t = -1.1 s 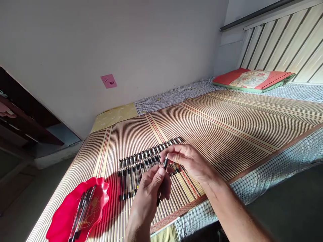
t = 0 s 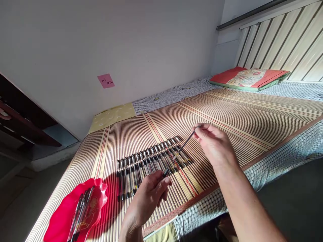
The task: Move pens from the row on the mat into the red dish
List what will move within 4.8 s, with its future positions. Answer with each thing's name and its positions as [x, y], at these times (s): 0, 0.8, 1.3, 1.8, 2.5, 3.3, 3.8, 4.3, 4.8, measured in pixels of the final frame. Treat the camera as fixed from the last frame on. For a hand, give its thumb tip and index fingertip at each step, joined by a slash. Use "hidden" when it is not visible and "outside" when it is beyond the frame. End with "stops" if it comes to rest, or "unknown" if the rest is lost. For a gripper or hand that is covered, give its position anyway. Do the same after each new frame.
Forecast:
clear pen with black grip: [164, 176] [155, 177] [156, 175] [157, 173] [172, 176] [191, 153] [192, 153] [190, 154] [188, 154]
thin pen refill: [184, 146] [170, 158] [172, 158] [171, 157] hidden hidden hidden hidden hidden
left hand: [170, 176]/[168, 188] [165, 171]/[168, 180] [167, 171]/[169, 180] [172, 168]/[168, 175] [154, 156]/[164, 151] [143, 160]/[148, 157] stops
right hand: [193, 128]/[196, 127] [175, 143]/[172, 143] [177, 143]/[174, 144] [172, 143]/[171, 147] [159, 153]/[162, 154] [185, 144]/[186, 147] [193, 149]/[193, 152] unknown

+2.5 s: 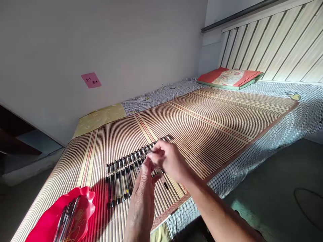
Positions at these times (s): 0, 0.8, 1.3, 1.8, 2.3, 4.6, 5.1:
clear pen with black grip: [163, 177] [182, 151] [183, 152] [181, 152] [179, 153] hidden [182, 150]
left hand: [143, 159]/[154, 152] [132, 163]/[138, 160] [131, 163]/[137, 161] [131, 164]/[138, 161] [131, 164]/[138, 161] [135, 163]/[141, 161] [135, 163]/[142, 161]
right hand: [148, 155]/[152, 156] [176, 143]/[177, 145] [184, 147]/[184, 151] unknown

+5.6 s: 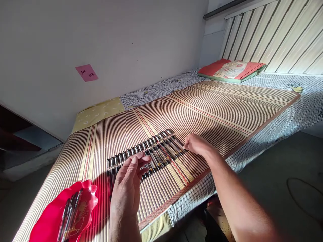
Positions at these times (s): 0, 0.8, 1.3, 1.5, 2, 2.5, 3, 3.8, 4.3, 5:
thin pen refill: hidden hidden hidden hidden hidden [139, 162] [139, 158] [182, 140] stops
left hand: [136, 157]/[143, 154] [136, 157]/[143, 155] [137, 157]/[144, 154] [138, 157]/[144, 154] [139, 156]/[144, 153] [134, 158]/[133, 155] [132, 159]/[129, 157] [132, 157]/[135, 155] stops
right hand: [185, 146]/[188, 149] [184, 142]/[186, 144] [184, 142]/[186, 145] [187, 143]/[186, 144] [184, 142]/[184, 144] [151, 165]/[153, 162] [150, 162]/[149, 161] [185, 144]/[182, 145] [183, 146]/[181, 145] [184, 147]/[181, 145]

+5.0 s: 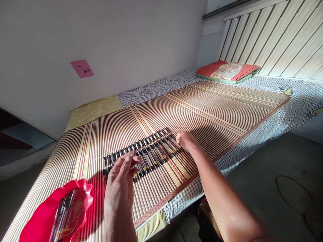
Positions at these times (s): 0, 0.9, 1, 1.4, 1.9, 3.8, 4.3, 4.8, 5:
clear pen with black grip: hidden hidden hidden hidden hidden hidden [70, 201] [88, 161] [156, 149]
black and clear pen cap: hidden hidden hidden hidden hidden hidden hidden [84, 149] [152, 131]

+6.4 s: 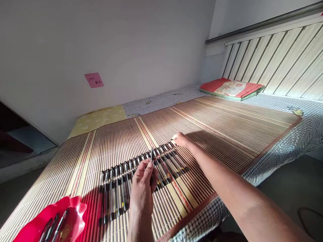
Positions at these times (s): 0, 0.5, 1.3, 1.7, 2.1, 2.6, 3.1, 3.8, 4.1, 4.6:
clear pen with black grip: [151, 167] [153, 166] [161, 164] [164, 166] [164, 166] [168, 171] [169, 175] [155, 168] [158, 168] [163, 184]
thin pen refill: hidden hidden hidden hidden hidden hidden [172, 156] [163, 160] [163, 159] hidden
left hand: [154, 161]/[153, 164] [156, 161]/[155, 164] [161, 164]/[164, 168] [170, 164]/[165, 170] [170, 163]/[165, 171] [172, 164]/[167, 174] [171, 165]/[175, 177] [169, 165]/[166, 176] [167, 163]/[170, 172] [161, 164]/[165, 162]
right hand: [172, 143]/[171, 142] [173, 140]/[171, 139] [161, 148]/[163, 154] [163, 151]/[164, 154] [162, 153]/[166, 155] [164, 154]/[165, 158] [169, 147]/[167, 147] [164, 146]/[164, 148] [161, 149]/[160, 149] [154, 163]/[157, 163]

